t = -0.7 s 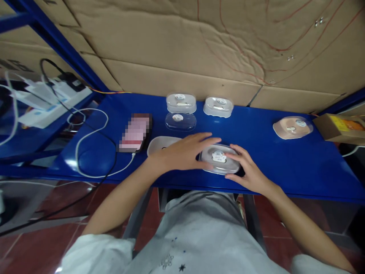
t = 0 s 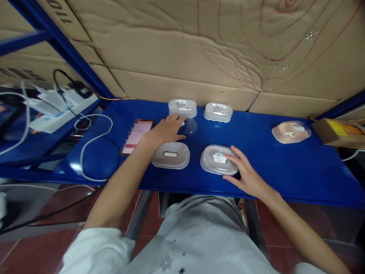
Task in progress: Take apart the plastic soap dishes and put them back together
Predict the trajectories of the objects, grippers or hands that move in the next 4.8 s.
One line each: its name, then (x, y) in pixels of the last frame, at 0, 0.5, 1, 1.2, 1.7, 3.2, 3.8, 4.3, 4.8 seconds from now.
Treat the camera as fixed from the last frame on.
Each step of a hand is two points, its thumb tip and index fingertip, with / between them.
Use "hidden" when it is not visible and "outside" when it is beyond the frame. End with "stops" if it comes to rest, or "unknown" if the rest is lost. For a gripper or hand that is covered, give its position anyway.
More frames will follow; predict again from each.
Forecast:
clear soap dish lid with sticker: (185, 126) (178, 131) (174, 157) (177, 158) (184, 158) (207, 169) (219, 143) (226, 146) (248, 126)
grey soap dish body: (171, 155) (171, 155) (171, 155) (176, 162) (184, 162) (207, 173) (219, 147) (226, 150) (248, 129)
grey soap dish with clear lid: (219, 160) (219, 160) (219, 160) (219, 160) (218, 158) (219, 144) (222, 126) (229, 127) (257, 115)
clear soap dish lid with sticker: (182, 106) (182, 106) (182, 106) (182, 106) (182, 106) (182, 106) (182, 106) (184, 114) (188, 112)
grey slotted soap dish insert: (182, 110) (182, 110) (182, 110) (182, 110) (182, 110) (182, 110) (182, 110) (184, 118) (188, 115)
left hand: (184, 137)/(186, 119) (180, 144)/(180, 120) (174, 171)/(178, 143) (177, 174)/(181, 145) (183, 174)/(190, 151) (204, 187)/(212, 166) (196, 123)/(201, 107) (193, 125)/(189, 114) (193, 127)/(193, 110)
right hand: (225, 176)/(225, 156) (225, 176)/(225, 155) (225, 176)/(225, 155) (226, 176)/(225, 155) (211, 174)/(203, 155) (221, 150)/(218, 132) (219, 159)/(214, 134) (228, 161)/(224, 137) (247, 134)/(245, 120)

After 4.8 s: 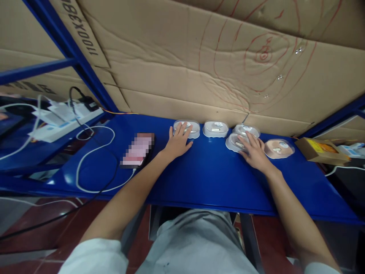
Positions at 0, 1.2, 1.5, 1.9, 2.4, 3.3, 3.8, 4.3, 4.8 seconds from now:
clear soap dish lid with sticker: (186, 128) (180, 125) (181, 133) (182, 149) (177, 143) stops
grey slotted soap dish insert: (186, 131) (179, 128) (181, 137) (182, 153) (177, 147) stops
clear soap dish lid with sticker: (280, 147) (280, 147) (204, 144) (209, 144) (206, 137) (207, 144) stops
peach slotted soap dish insert: (278, 150) (278, 150) (203, 146) (208, 147) (205, 140) (211, 171) (206, 163) (214, 155) (211, 158)
cream soap dish base: hidden hidden hidden hidden hidden (211, 172) (203, 171) (204, 174) (206, 184)
left hand: (191, 142)/(192, 127) (181, 137)/(184, 127) (188, 144)/(187, 133) (184, 163)/(185, 142) (183, 157)/(189, 148) (202, 186)/(204, 163) (199, 175)/(198, 158) (197, 185)/(202, 176) (193, 185)/(198, 175)
right hand: (239, 149)/(237, 137) (232, 143)/(230, 132) (207, 165)/(198, 151) (209, 159)/(204, 148) (210, 152)/(205, 134) (213, 153)/(211, 143) (206, 175)/(202, 167) (213, 167)/(211, 159) (206, 163)/(202, 154)

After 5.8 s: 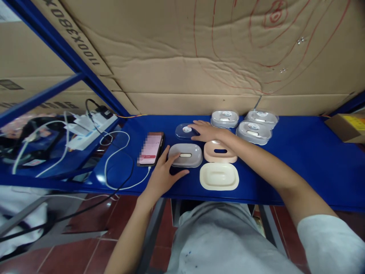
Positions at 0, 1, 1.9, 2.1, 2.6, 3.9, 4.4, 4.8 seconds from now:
grey slotted soap dish insert: (185, 155) (187, 141) (182, 148) stops
clear soap dish lid with sticker: (216, 134) (216, 134) (216, 134) (216, 134) (216, 134) (216, 134) (216, 145) (212, 164)
peach slotted soap dish insert: (220, 151) (220, 151) (220, 151) (220, 151) (220, 151) (207, 190) (212, 190) (212, 191)
cream soap dish base: (219, 177) (219, 177) (219, 177) (219, 177) (222, 182) (212, 191) (215, 190) (216, 191)
cream soap dish base: (185, 156) (181, 163) (172, 174) stops
left hand: (185, 168)/(180, 154) (180, 183)/(182, 172) (194, 176)/(190, 158) (192, 176)/(187, 162) (203, 202)/(193, 175) (197, 182)/(210, 179) (199, 184)/(207, 178) (194, 177)/(212, 179)
right hand: (191, 138)/(186, 129) (188, 151)/(185, 142) (219, 160)/(210, 153) (216, 162)/(208, 153) (225, 201)/(217, 189) (225, 208)/(212, 200) (218, 157)/(214, 138) (227, 181)/(216, 157)

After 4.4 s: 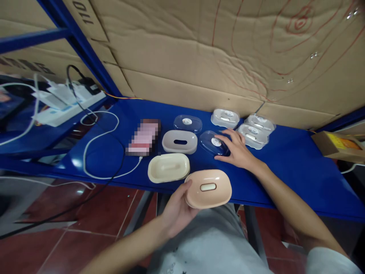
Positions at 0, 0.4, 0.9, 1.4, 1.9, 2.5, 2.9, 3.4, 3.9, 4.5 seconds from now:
grey slotted soap dish insert: (180, 142) (180, 142) (180, 142) (180, 142) (180, 142) (180, 142) (180, 142) (178, 142) (177, 160) (177, 164)
clear soap dish lid with sticker: (214, 143) (212, 162) (210, 188) (210, 190) (209, 191) (220, 136) (219, 137) (222, 135) stops
peach slotted soap dish insert: (208, 189) (208, 190) (209, 191) (208, 193) (208, 194) (220, 139) stops
cream soap dish base: (208, 188) (209, 189) (210, 190) (209, 192) (208, 193) (220, 139) hidden hidden hidden hidden
cream soap dish base: (169, 168) (169, 168) (169, 168) (169, 168) (169, 168) (171, 168) (173, 169) (180, 176) (176, 171) (177, 165)
left hand: (194, 180)/(202, 175) (190, 173)/(208, 177) (189, 174)/(209, 176) (189, 173)/(210, 178) (188, 173)/(205, 172) (182, 182)/(177, 163) (175, 181)/(168, 156) (175, 190)/(172, 161) (176, 179)/(154, 147) (160, 164)/(165, 153)
right hand: (214, 156)/(213, 136) (225, 180)/(217, 156) (226, 206)/(214, 182) (222, 219)/(214, 180) (221, 220)/(213, 182) (222, 150)/(226, 133) (216, 157)/(214, 139) (185, 156)/(179, 140) (191, 177)/(182, 155) (188, 183)/(183, 153)

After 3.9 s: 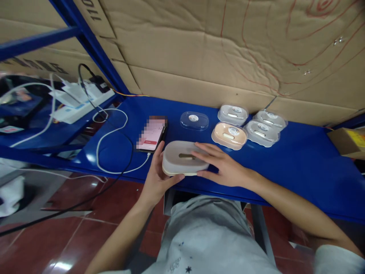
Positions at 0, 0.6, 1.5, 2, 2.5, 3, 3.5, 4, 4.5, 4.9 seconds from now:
clear soap dish lid with sticker: (194, 120) (194, 120) (194, 120) (194, 123) (196, 159) (206, 160) (206, 160) (211, 156) (256, 162) (278, 161)
grey slotted soap dish insert: (185, 157) (185, 160) (180, 155) (181, 155) (191, 159) (202, 160) (202, 161) (211, 159) (256, 165) (275, 164)
cream soap dish base: (184, 167) (186, 162) (181, 156) (182, 155) hidden hidden hidden hidden hidden hidden
left hand: (184, 175)/(162, 143) (168, 160)/(173, 150) (160, 155)/(174, 147) (163, 153)/(176, 145) (173, 157)/(192, 151) (188, 161)/(205, 153) (185, 158)/(203, 152) (203, 176)/(193, 150) (205, 175)/(206, 157) (205, 175)/(209, 164)
right hand: (199, 174)/(190, 152) (195, 179)/(191, 150) (199, 140)/(188, 126) (194, 135)/(190, 117) (199, 178)/(197, 148) (209, 181)/(212, 152) (207, 182)/(209, 151) (212, 175)/(210, 151) (257, 178)/(263, 159) (276, 175)/(282, 151)

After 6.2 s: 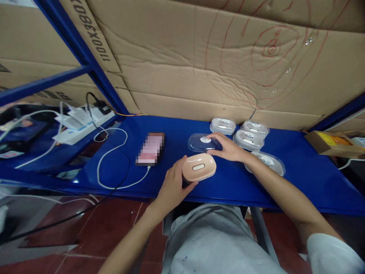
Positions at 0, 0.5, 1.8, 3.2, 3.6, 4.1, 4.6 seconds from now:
clear soap dish lid with sticker: (268, 162) (268, 162) hidden (217, 140) stops
grey slotted soap dish insert: (266, 165) (266, 165) hidden (229, 185) (224, 180) (219, 158) (220, 158)
clear soap dish lid with sticker: (205, 143) (189, 134) stops
peach slotted soap dish insert: (199, 167) (198, 168) (186, 149) stops
cream soap dish base: (199, 168) (198, 169) (176, 174) stops
cream soap dish base: hidden hidden hidden (228, 186) (222, 192) (231, 197) (224, 185)
left hand: (195, 181)/(187, 157) (194, 182)/(182, 155) (220, 216)/(222, 185) (226, 201)/(218, 171) (226, 197)/(210, 167) (228, 217)/(228, 194) (221, 200)/(223, 184)
right hand: (207, 152)/(204, 139) (194, 145)/(190, 137) unknown

